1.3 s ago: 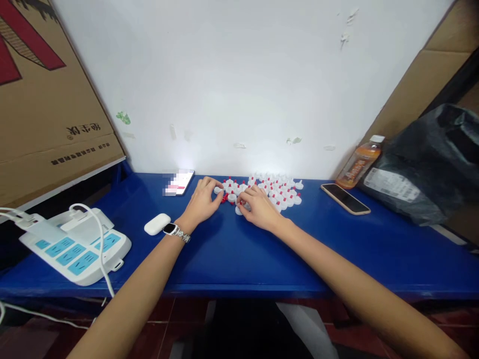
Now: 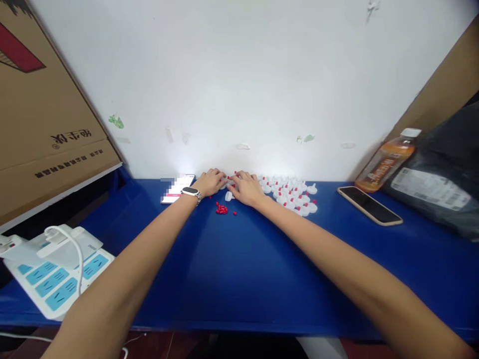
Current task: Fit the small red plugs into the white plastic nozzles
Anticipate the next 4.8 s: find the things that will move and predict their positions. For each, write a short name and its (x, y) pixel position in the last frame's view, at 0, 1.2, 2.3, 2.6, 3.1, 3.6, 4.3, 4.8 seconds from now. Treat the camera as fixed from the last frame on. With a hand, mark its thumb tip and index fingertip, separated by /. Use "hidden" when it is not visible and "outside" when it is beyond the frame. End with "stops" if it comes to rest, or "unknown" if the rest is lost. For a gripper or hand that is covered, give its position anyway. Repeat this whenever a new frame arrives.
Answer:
left hand: (228, 181)/(226, 179) (217, 202)/(222, 198) (211, 193)/(213, 195) (205, 190)/(207, 191) (208, 184)/(208, 186) (206, 187)/(207, 188) (233, 209)/(232, 212) (219, 202)/(219, 208)
right hand: (229, 186)/(230, 180) (230, 191)/(226, 188) (229, 201)/(225, 201) (233, 194)/(232, 197) (236, 198)/(236, 201) (236, 199)/(235, 202) (236, 184)/(233, 182) (230, 186)/(230, 179)

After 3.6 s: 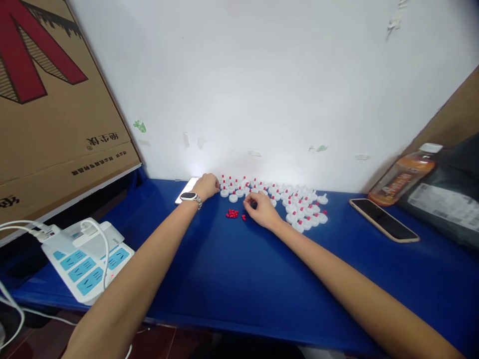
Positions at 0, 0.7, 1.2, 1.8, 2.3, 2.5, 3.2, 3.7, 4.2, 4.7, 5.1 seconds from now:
left hand: (217, 190)/(218, 191) (243, 214)/(242, 216) (231, 206)/(229, 211) (233, 205)/(232, 209) (234, 206)/(233, 210) (235, 206)/(233, 210) (237, 207)/(235, 212) (237, 207)/(234, 214) (236, 207)/(234, 213) stops
right hand: (246, 204)/(245, 206) (246, 189)/(244, 187) (240, 190)/(240, 184) (240, 192)/(236, 185) (249, 183)/(250, 181) (248, 180)/(249, 179) (247, 185)/(244, 179) (245, 190)/(241, 186) (242, 183)/(242, 181) (247, 192)/(247, 191) (249, 188)/(248, 188)

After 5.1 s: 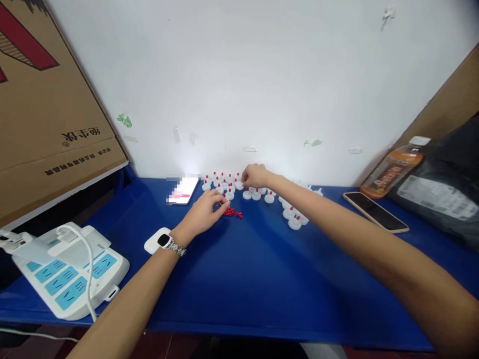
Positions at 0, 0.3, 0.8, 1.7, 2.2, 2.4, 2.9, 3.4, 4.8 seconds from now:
left hand: (230, 203)/(228, 208) (230, 198)/(228, 191) (235, 191)/(230, 178) (231, 185)/(230, 178) (242, 196)/(239, 196) (235, 190)/(233, 189) (280, 201)/(277, 187) (259, 193)/(260, 187) (247, 185)/(249, 185)
right hand: (245, 185)/(244, 185) (241, 185)/(239, 185) (238, 183)/(241, 174) (237, 175)/(239, 175) (241, 182)/(240, 184) (263, 177)/(258, 179) (287, 203)/(285, 190) (264, 197)/(263, 190) (256, 199)/(254, 186)

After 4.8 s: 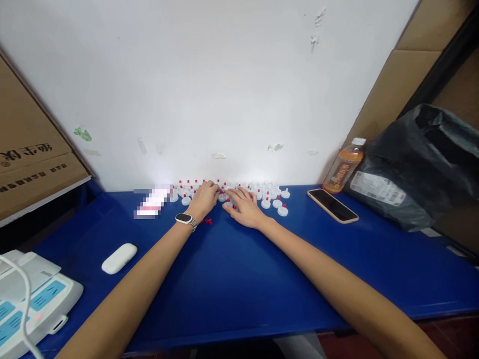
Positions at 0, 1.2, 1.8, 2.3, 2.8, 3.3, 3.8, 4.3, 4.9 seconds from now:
white plastic nozzle: hidden (215, 201) (195, 219) (207, 227) (212, 227) (214, 226) (212, 224) (212, 216) hidden
small red plug: hidden hidden (204, 224) (217, 232) (216, 217) (212, 219) (207, 220) hidden hidden
left hand: (218, 192)/(221, 192) (213, 213)/(215, 196) (200, 224)/(196, 227) (211, 232)/(209, 233) (218, 232)/(211, 237) (219, 229)/(216, 234) (217, 229)/(216, 231) (218, 224)/(215, 215) (208, 190)/(211, 187)
right hand: (225, 205)/(224, 192) (221, 196)/(218, 197) (212, 225)/(212, 226) (222, 231)/(220, 232) (216, 212)/(217, 213) (214, 215)/(213, 214) (212, 217)/(212, 220) (213, 209)/(218, 209) (223, 187)/(226, 190)

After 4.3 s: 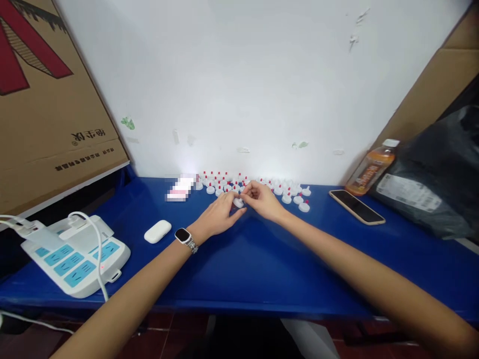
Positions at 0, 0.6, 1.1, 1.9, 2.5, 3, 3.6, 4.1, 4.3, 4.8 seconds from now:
left hand: (244, 209)/(240, 202) (229, 181)/(232, 178) (233, 181)/(234, 180) (230, 176)/(232, 176) (232, 175)/(233, 177) (237, 178)/(237, 179) (240, 180)/(240, 183) (242, 182)/(241, 184) (242, 184)/(242, 185) (241, 187)/(242, 188)
right hand: (240, 195)/(244, 196) (247, 178)/(249, 181) (247, 179)/(250, 181) (247, 182)/(247, 180) (241, 178)/(241, 179) (239, 178)/(239, 179) (253, 188)/(250, 187) (249, 180)/(250, 181) (250, 182)/(251, 182) (241, 189)/(248, 189)

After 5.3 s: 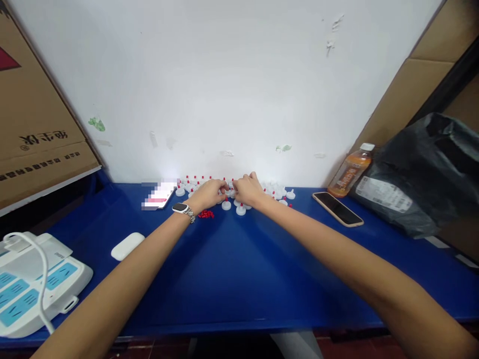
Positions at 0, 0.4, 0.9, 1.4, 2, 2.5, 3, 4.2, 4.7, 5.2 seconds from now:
left hand: (226, 196)/(228, 192) (229, 196)/(230, 195) (226, 192)/(227, 189) (210, 202)/(211, 203) (245, 213)/(245, 204) (242, 203)/(240, 199) (278, 214)/(281, 203) (247, 212)/(252, 203) (230, 207)/(232, 208) (224, 201)/(225, 201)
right hand: (237, 193)/(236, 191) (233, 196)/(234, 193) (232, 185)/(232, 188) (231, 193)/(232, 192) (254, 214)/(252, 208) (263, 209)/(260, 206) (281, 210)/(292, 193) (259, 186)/(257, 181) (247, 180)/(246, 180) (246, 169)/(244, 172)

